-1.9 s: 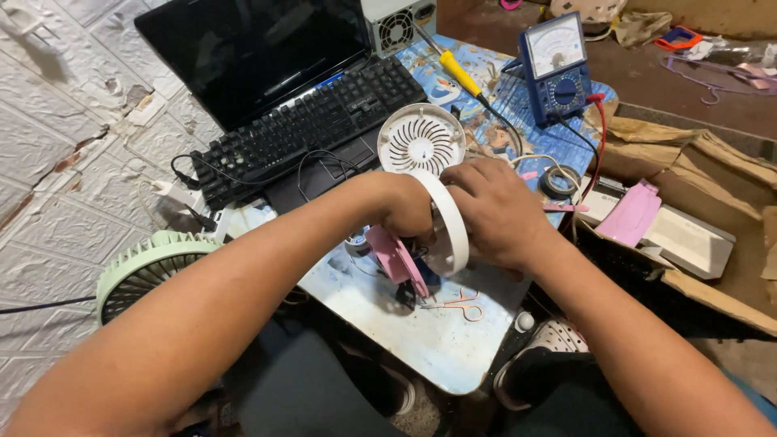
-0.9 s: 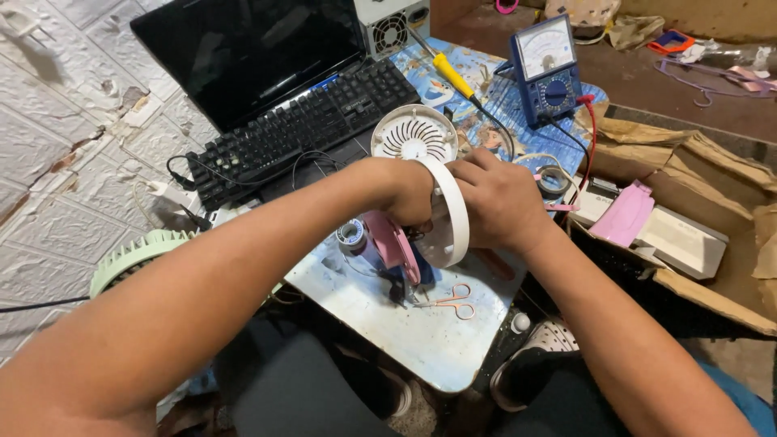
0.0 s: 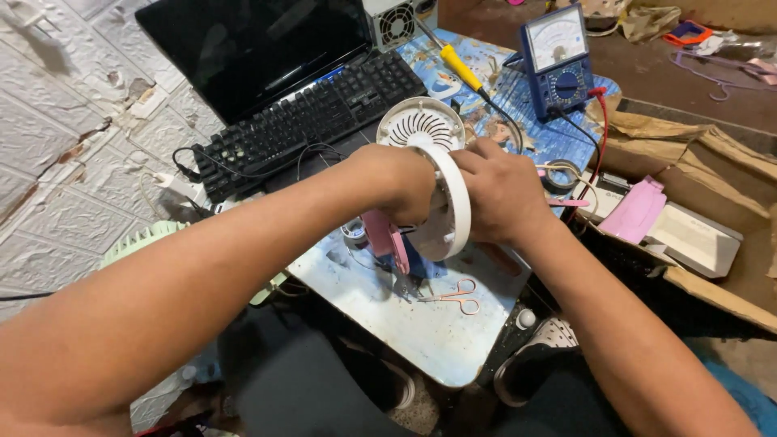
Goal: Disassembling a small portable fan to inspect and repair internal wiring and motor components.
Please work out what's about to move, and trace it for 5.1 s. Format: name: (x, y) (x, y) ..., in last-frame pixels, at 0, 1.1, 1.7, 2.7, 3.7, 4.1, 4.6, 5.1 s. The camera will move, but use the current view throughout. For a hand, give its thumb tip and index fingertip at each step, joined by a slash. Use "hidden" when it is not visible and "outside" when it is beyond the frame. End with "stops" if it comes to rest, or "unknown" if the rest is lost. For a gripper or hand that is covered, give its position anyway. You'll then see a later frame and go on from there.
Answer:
white fan housing with rear grille and cylindrical base: (446, 203) (431, 204) (430, 196) (445, 192) (439, 188) (436, 199) (435, 197) (453, 189)
pink slotted round fan cover: (385, 238) (378, 236) (377, 230) (390, 237) (384, 221) (381, 233) (381, 237) (380, 197)
left hand: (409, 209)/(402, 208) (407, 207)/(400, 203) (404, 198)/(403, 197) (413, 202)/(414, 192) (419, 193)/(420, 182) (408, 206)/(413, 194) (410, 211)/(410, 182) (424, 199)/(420, 192)
right hand: (447, 190)/(446, 176) (446, 193)/(436, 180) (442, 189)/(437, 172) (451, 194)/(447, 166) (451, 192)/(447, 173) (440, 199)/(445, 182) (435, 203)/(443, 178) (444, 206)/(465, 181)

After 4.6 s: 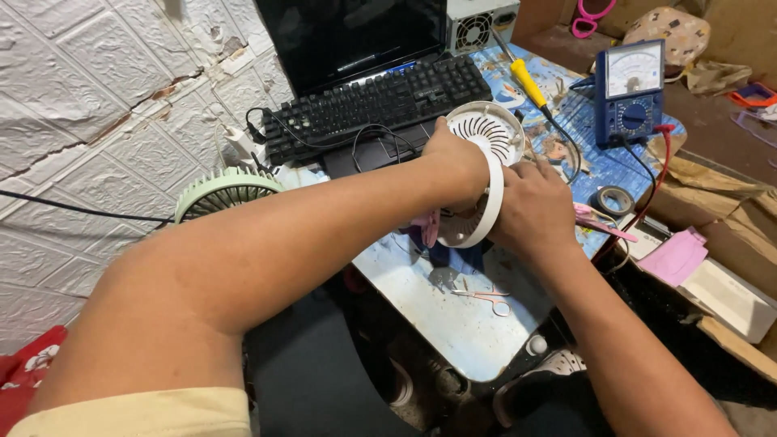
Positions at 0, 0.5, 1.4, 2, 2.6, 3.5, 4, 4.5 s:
white fan housing with rear grille and cylindrical base: (486, 195) (506, 190) (505, 184) (487, 192) (480, 213) (503, 208) (529, 215) (513, 218)
pink slotted round fan cover: (427, 223) (438, 185) (436, 192) (481, 176) (457, 189) (436, 191) (466, 218) (441, 223)
gray toothed motor stator: hidden hidden hidden hidden (465, 204) (473, 200) (499, 206) (489, 214)
left hand: (462, 203)/(464, 176) (480, 192)/(475, 186) (467, 220)/(478, 177) (505, 187)/(494, 92) (471, 252)/(436, 130) (451, 252)/(415, 137) (473, 288)/(440, 191) (496, 263)/(498, 185)
right hand: (483, 203)/(496, 180) (492, 206)/(518, 186) (484, 201)/(514, 181) (512, 201)/(522, 191) (513, 212)/(520, 207) (538, 207)/(540, 202) (541, 206)/(549, 205) (533, 216)/(536, 209)

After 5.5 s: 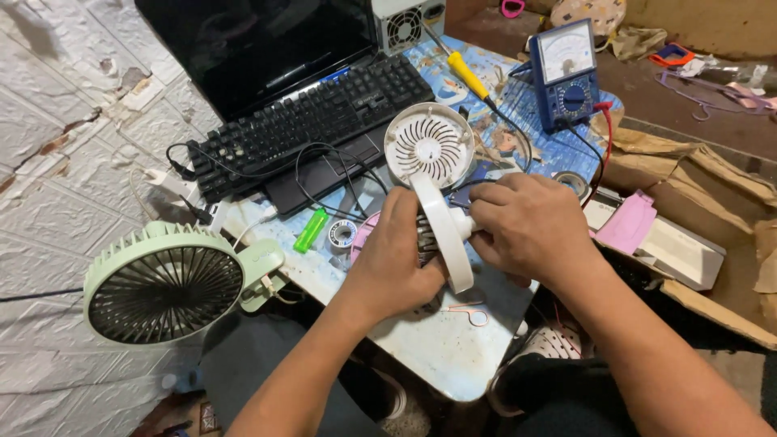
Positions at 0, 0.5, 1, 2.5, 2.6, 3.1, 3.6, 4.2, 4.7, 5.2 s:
white fan housing with rear grille and cylindrical base: (443, 232) (429, 223) (416, 230) (421, 216) (425, 218) (456, 199) (446, 187) (447, 192) (457, 183) (457, 183)
gray toothed motor stator: (425, 237) (360, 224) (338, 243) (346, 288) (354, 301) (351, 315) (349, 308) (345, 266) (398, 238) (400, 236)
left hand: (450, 253)/(431, 217) (371, 247)/(363, 211) (355, 258)/(339, 230) (374, 303)/(346, 272) (389, 314)/(354, 284) (384, 328)/(349, 311) (387, 324)/(348, 307) (375, 292)/(340, 258) (429, 268)/(389, 242) (431, 269)/(386, 246)
right hand: (472, 223)/(485, 221) (486, 211)/(505, 200) (463, 217)/(468, 197) (441, 238)/(451, 207) (458, 240)/(460, 215) (488, 219)/(490, 193) (470, 210)/(477, 180) (457, 238)/(469, 192) (458, 230)/(481, 184) (458, 233)/(482, 191)

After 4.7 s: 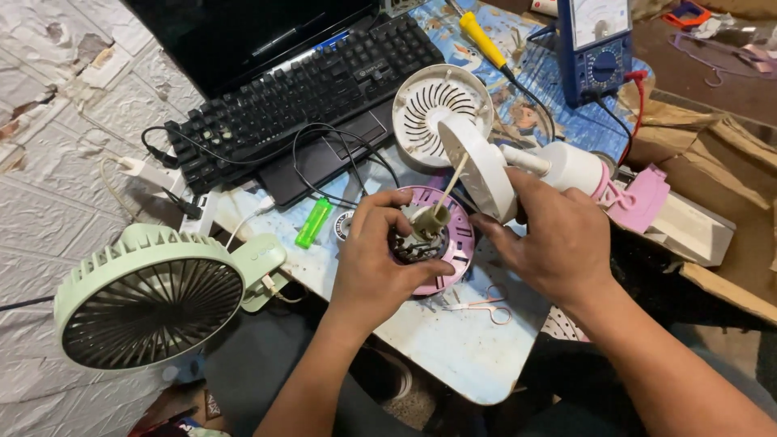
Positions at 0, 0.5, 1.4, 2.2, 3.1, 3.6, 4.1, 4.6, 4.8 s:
white fan housing with rear grille and cylindrical base: (478, 168) (478, 168) (477, 171) (483, 161) (469, 156) (471, 155) (474, 147) (468, 152) (471, 153)
left hand: (451, 266)/(407, 239) (451, 266)/(401, 242) (443, 263)/(412, 203) (437, 254)/(408, 182) (421, 264)/(407, 191) (348, 270)/(344, 248) (342, 258)/(345, 244) (346, 260)/(338, 217) (331, 240)/(328, 224)
right hand: (478, 220)/(505, 169) (479, 224)/(506, 177) (476, 233)/(509, 176) (491, 218)/(526, 180) (462, 252)/(524, 175) (494, 220)/(519, 181) (485, 214)/(516, 187) (484, 207)/(517, 178) (490, 205)/(524, 173)

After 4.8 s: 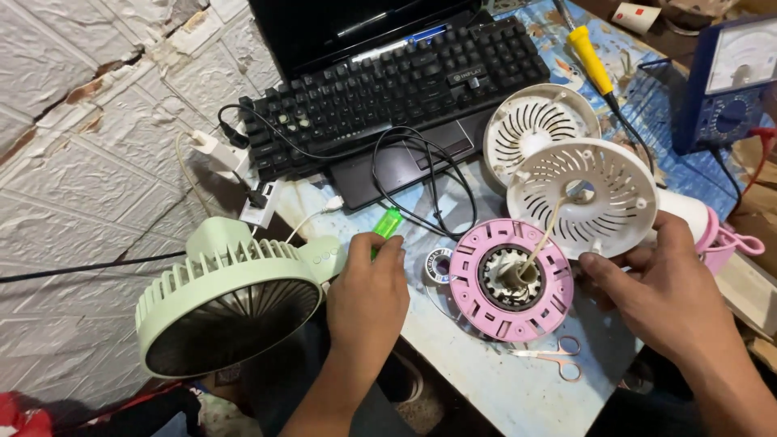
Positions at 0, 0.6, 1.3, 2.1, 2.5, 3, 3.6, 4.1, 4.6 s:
pink tweezers: (696, 286) (696, 286) (696, 286) (696, 286) (676, 275) (720, 322) (672, 347) (614, 377) (612, 379)
left hand: (398, 257)/(397, 238) (387, 256)/(391, 254) (382, 255)/(381, 254) (425, 365)/(435, 347) (427, 362)/(427, 356) (517, 311)/(528, 306) (548, 345)/(561, 345) (562, 370)/(567, 381) (569, 375)/(575, 386)
right hand: (589, 257)/(631, 228) (635, 273)/(677, 229) (618, 336)/(610, 310) (694, 298)/(687, 289) (676, 294)/(685, 278) (747, 375)/(715, 299) (634, 392)/(584, 332) (618, 390)/(602, 337) (620, 381)/(602, 354)

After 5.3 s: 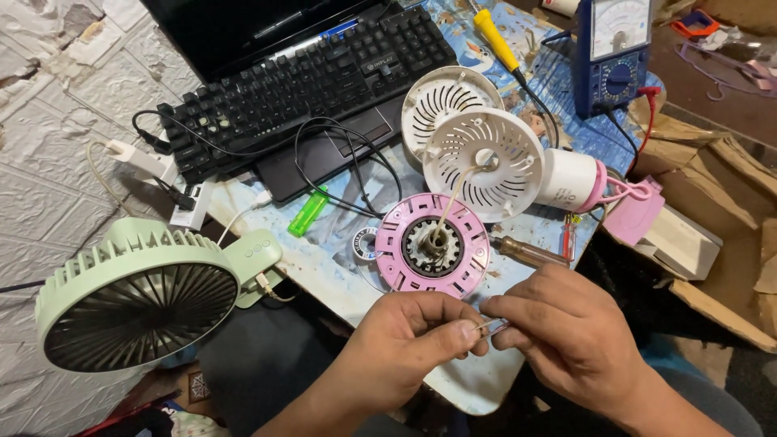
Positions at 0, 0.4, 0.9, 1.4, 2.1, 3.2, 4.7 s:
pink tweezers: (495, 327) (502, 330) (501, 333) (512, 332) hidden (468, 296) (457, 297)
left hand: (475, 329)/(483, 336) (477, 328)/(485, 338) (476, 327)/(484, 337) (478, 327)/(483, 332) (462, 319)/(463, 316) (435, 303)/(434, 299) (425, 287)/(429, 286)
right hand: (503, 338)/(483, 303) (500, 336)/(493, 315) (496, 334)/(493, 316) (501, 332)/(495, 310) (472, 320)/(473, 325) (467, 313)/(450, 292) (465, 313)/(452, 295)

